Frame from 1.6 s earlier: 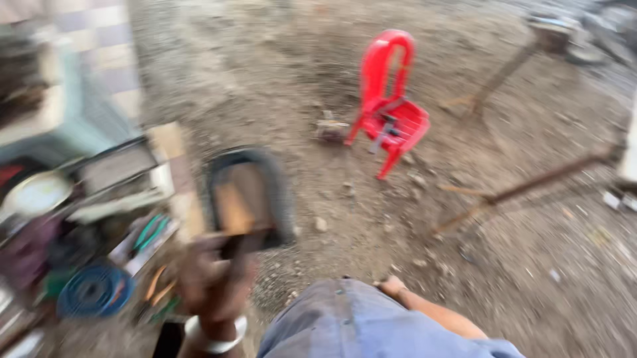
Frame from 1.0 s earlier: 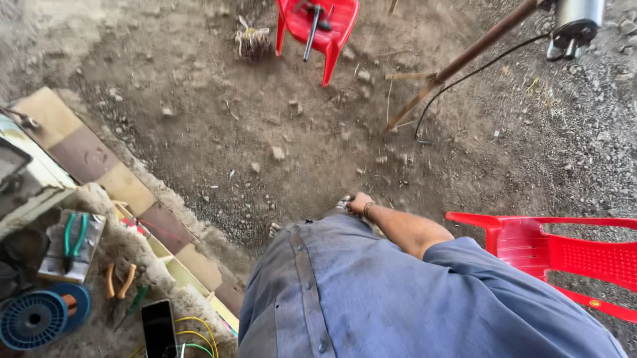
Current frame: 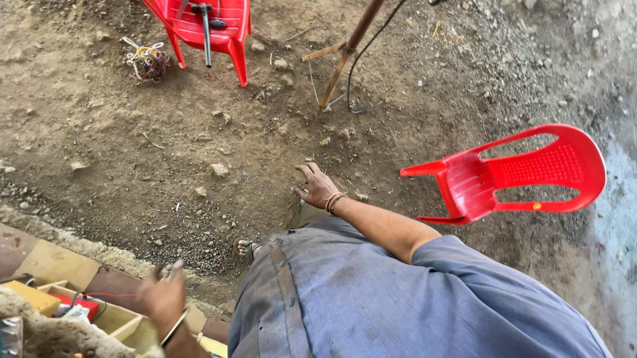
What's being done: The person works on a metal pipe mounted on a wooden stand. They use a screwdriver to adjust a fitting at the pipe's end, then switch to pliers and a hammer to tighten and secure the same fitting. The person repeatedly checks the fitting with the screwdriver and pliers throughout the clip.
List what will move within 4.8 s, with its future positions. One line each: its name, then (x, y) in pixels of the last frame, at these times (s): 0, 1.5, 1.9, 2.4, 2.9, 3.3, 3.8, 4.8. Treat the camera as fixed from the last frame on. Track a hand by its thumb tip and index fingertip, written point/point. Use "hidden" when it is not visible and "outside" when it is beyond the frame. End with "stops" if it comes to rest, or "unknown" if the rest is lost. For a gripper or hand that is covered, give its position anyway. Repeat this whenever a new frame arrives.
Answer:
teal T-handle driver: (217, 23) (217, 23) (217, 23) (217, 23) (226, 24) (255, 91) (351, 110) (398, 56)
left hand: (178, 258)/(157, 260) (236, 251)/(220, 255) (212, 211)/(200, 220) (224, 119)/(218, 132) (203, 118)/(199, 130) (188, 115)/(182, 124) (232, 53)/(228, 59) outside
right hand: (290, 186)/(296, 161) (272, 161)/(275, 164) (256, 92)/(261, 96) outside outside (245, 51)/(258, 48) (358, 66)/(353, 70) (434, 10)/(430, 14)

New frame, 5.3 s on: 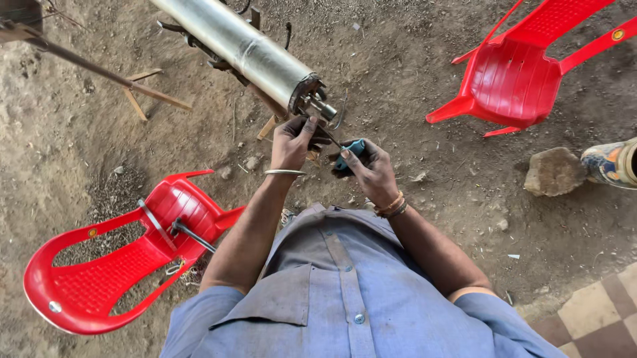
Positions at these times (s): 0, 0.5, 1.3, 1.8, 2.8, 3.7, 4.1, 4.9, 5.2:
teal T-handle driver: (347, 153) (350, 154) (347, 148) (351, 138) (347, 149) (352, 147) (349, 148) (356, 162) (329, 174)
steel shaft fitting: (325, 109) (325, 109) (325, 109) (325, 109) (325, 109) (325, 109) (325, 109) (313, 117) (316, 110)
left hand: (313, 118)/(320, 125) (308, 119)/(317, 128) (274, 86)/(288, 79) (286, 79)/(295, 79) (295, 116)/(304, 114) (316, 130)/(322, 126) (314, 130)/(322, 126) (323, 135)/(332, 138) (299, 149)/(308, 151)
right hand: (343, 154)/(341, 146) (336, 161)/(336, 149) (335, 146)/(329, 149) (328, 136)/(334, 153) (330, 160)/(336, 121) (335, 163)/(341, 142) (360, 167)/(362, 142) (319, 127)/(319, 123) (314, 121)/(318, 112)

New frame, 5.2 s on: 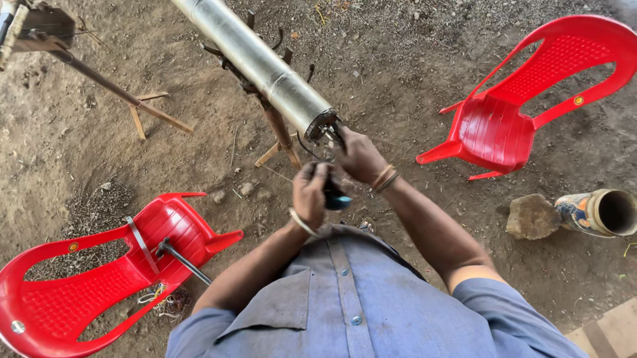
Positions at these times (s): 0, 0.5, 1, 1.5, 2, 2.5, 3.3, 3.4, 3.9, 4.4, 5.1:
teal T-handle driver: (336, 198) (274, 224) (276, 225) (284, 226) (284, 225) (283, 222) (288, 219) (294, 214) (319, 210) (323, 212) (383, 174)
left hand: (321, 166)/(330, 168) (257, 200)/(265, 201) (262, 202)/(269, 203) (271, 201)/(278, 202) (271, 201)/(278, 202) (271, 201)/(277, 201) (276, 195)/(282, 196) (281, 188)/(288, 190) (306, 182)/(314, 184) (310, 185)/(317, 185) (358, 144)/(366, 147)
right hand: (334, 143)/(336, 136) (340, 131)/(333, 149) (341, 131)/(333, 150) (335, 128)/(338, 146) (339, 129)/(340, 144) (345, 130)/(344, 149) (358, 150)/(355, 158) (352, 163)/(352, 171) (378, 299)/(396, 274) (383, 300)/(401, 292) (374, 177)/(382, 156)

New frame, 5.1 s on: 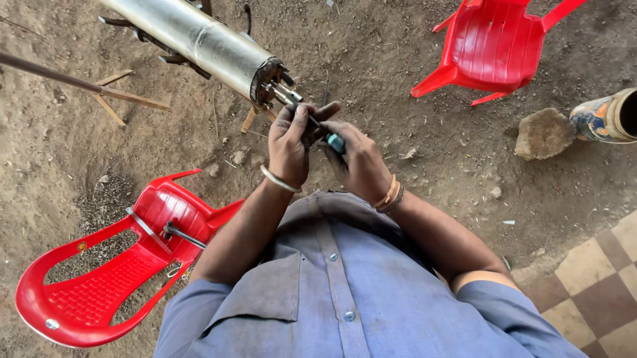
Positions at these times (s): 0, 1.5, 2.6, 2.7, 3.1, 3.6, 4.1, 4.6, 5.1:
teal T-handle driver: (333, 140) (336, 112) (340, 105) (340, 103) (338, 103) (339, 101) (365, 125) (260, 175) (238, 194)
left hand: (300, 110)/(311, 111) (280, 102)/(288, 61) (277, 97)/(285, 65) (277, 97)/(285, 64) (276, 96)/(284, 66) (277, 94)/(284, 65) (297, 142)/(278, 84) (258, 184)/(252, 185) (239, 203)/(235, 204)
right hand: (320, 147)/(324, 121) (346, 84)/(335, 86) (341, 99)/(342, 102) (351, 84)/(339, 114) (334, 116)/(349, 82) (337, 104)/(342, 106) (359, 130)/(362, 125) (288, 107)/(304, 92) (312, 81)/(309, 101)

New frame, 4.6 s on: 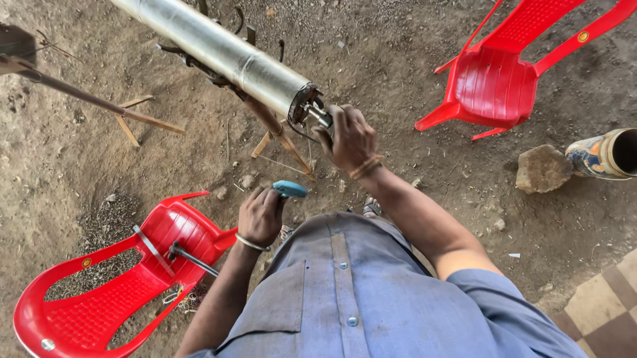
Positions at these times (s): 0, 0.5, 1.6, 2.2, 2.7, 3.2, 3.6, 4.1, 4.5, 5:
teal T-handle driver: (289, 189) (266, 207) (388, 152) (364, 141) (354, 148) (350, 144) stops
left hand: (287, 197)/(281, 198) (266, 215)/(262, 216) (323, 159)/(310, 141) (319, 123)/(323, 121) (316, 123)/(323, 123) (316, 122)/(320, 124) (314, 135)/(318, 130) (299, 102)/(308, 76) (304, 109)/(310, 83) (303, 104)/(309, 81)
right hand: (320, 126)/(334, 115) (339, 105)/(334, 124) (376, 157)/(376, 154) (356, 147)/(361, 137) (358, 150)/(352, 138) (343, 138)/(344, 128) (344, 138)/(343, 129) (339, 136)/(342, 132) stops

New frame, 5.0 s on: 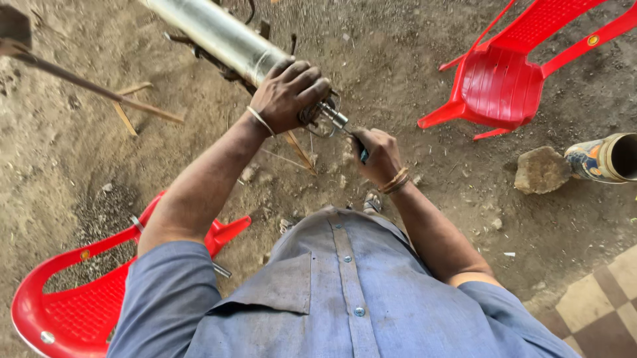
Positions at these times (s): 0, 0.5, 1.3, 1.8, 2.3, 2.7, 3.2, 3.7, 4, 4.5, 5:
teal T-handle driver: (361, 148) (386, 140) (375, 130) (373, 132) (373, 134) (375, 132) (384, 124) (381, 124) (396, 136) (341, 190) (271, 207)
left hand: (317, 103)/(326, 81) (318, 122)/(332, 81) (322, 138)/(333, 78) (344, 130)/(325, 74) (348, 123)/(335, 84) (349, 116)/(326, 99) (346, 116)/(326, 99) (344, 120)/(324, 98) (342, 130)/(327, 93) (326, 166)/(322, 155) (261, 211)/(260, 209)
right hand: (353, 139)/(354, 136) (376, 130)/(377, 121) (367, 118)/(366, 106) (364, 121)/(363, 107) (364, 123)/(359, 112) (364, 118)/(361, 111) (366, 112)/(357, 120) (362, 117)/(355, 121) (380, 127)/(373, 131) (338, 186)/(337, 168) (338, 103)/(341, 122)

